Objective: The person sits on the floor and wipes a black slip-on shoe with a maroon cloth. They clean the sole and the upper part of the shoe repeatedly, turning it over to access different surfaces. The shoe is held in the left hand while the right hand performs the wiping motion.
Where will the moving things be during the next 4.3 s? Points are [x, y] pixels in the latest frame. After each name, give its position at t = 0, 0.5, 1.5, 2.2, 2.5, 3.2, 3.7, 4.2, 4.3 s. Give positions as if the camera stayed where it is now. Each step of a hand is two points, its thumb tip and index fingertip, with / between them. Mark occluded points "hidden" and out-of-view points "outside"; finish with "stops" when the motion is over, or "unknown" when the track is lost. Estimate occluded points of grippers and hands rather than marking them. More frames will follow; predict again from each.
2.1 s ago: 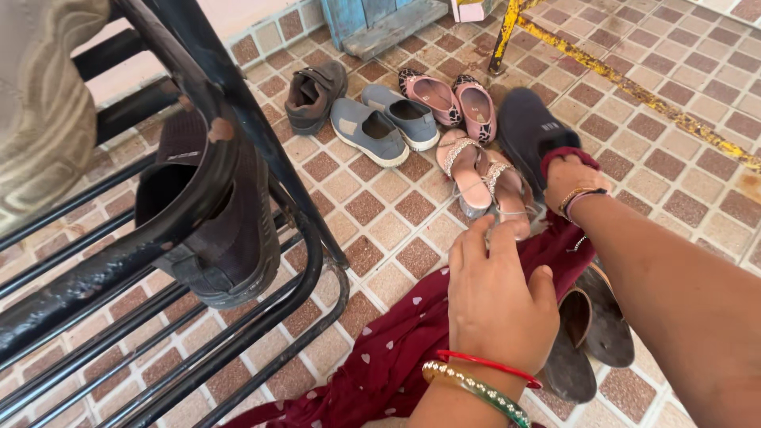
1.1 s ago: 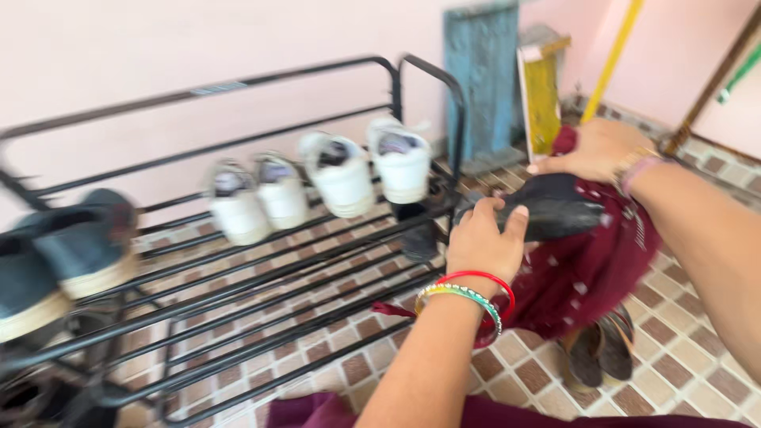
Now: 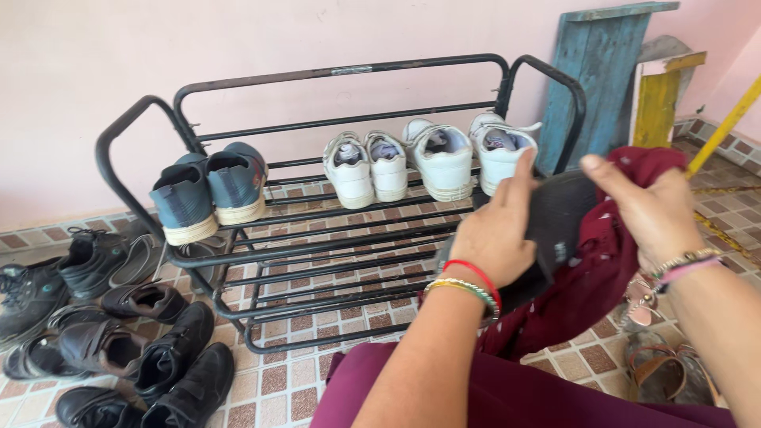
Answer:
black slip-on shoe: [553, 226] [536, 232] [556, 201] [484, 205] [482, 209] [485, 204] [512, 200] [493, 212] [497, 202]
maroon patterned cloth: [594, 256] [607, 289] [610, 236] [542, 175] [561, 184] [549, 258] [554, 255] [496, 164] [544, 246]
left hand: [524, 242]/[522, 148] [469, 223]/[463, 209] [502, 165]/[551, 167] [500, 154]/[541, 168] [511, 150]/[550, 159] [493, 147]/[546, 150] [480, 153]/[528, 154] [445, 157]/[504, 155] [453, 156]/[508, 168]
right hand: [589, 160]/[601, 173] [579, 195]/[619, 212] [677, 113]/[667, 121] [553, 142]/[552, 138] [556, 145]/[575, 133] [564, 150]/[564, 145] [577, 140]/[577, 139] [514, 166]/[514, 160] [562, 148]/[562, 145]

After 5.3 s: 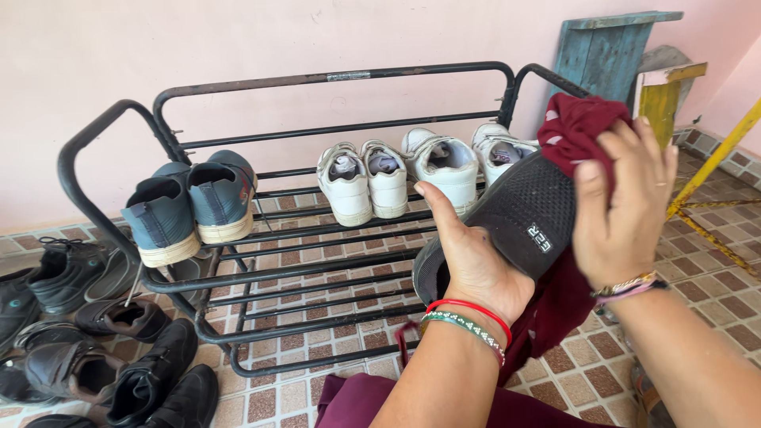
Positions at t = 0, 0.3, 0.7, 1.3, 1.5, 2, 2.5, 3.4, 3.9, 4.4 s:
black slip-on shoe: [521, 220] [521, 165] [526, 213] [507, 195] [530, 192] [565, 205] [512, 212] [551, 223] [496, 204] [461, 240]
maroon patterned cloth: [577, 143] [468, 208] [605, 158] [591, 225] [599, 219] [654, 157] [558, 141] [631, 175] [606, 199] [452, 183]
left hand: [416, 183]/[521, 166] [381, 203]/[475, 171] [419, 195]/[516, 168] [395, 199]/[487, 159] [413, 193]/[509, 154] [657, 283]/[591, 212] [537, 189]/[542, 217] [577, 218]/[571, 256] [524, 184]/[520, 210] [501, 221]/[506, 241]
right hand: [590, 163]/[594, 141] [499, 256]/[485, 226] [626, 169]/[632, 133] [634, 170]/[641, 163] [621, 165]/[625, 159] [608, 158]/[652, 130] [562, 189]/[568, 137] [614, 164]/[622, 152] [673, 176]/[643, 162] [494, 206]/[460, 172]

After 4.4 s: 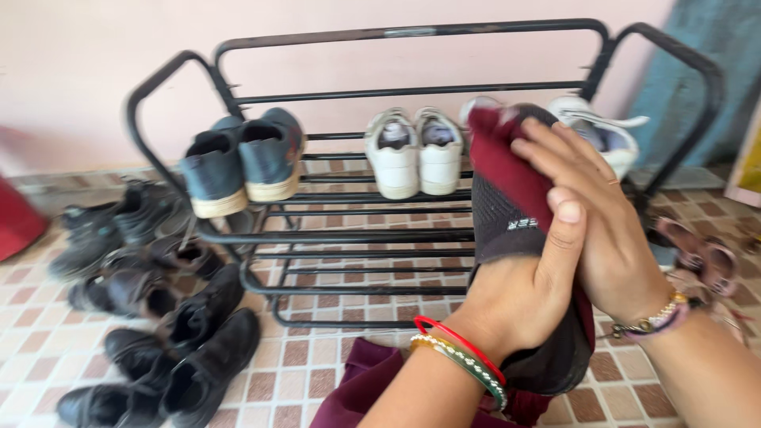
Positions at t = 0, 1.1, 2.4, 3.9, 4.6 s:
black slip-on shoe: [514, 226] [453, 202] [476, 199] [529, 210] [437, 162]
maroon patterned cloth: [511, 160] [645, 206] [531, 186] [579, 138] [506, 228]
left hand: [566, 210]/[569, 232] [493, 165]/[483, 142] [492, 173]/[535, 169] [557, 184]/[562, 245] [452, 145]/[468, 167]
right hand: [559, 192]/[523, 149] [726, 155]/[673, 135] [546, 221]/[538, 198] [580, 170]/[569, 143] [500, 254]/[502, 225]

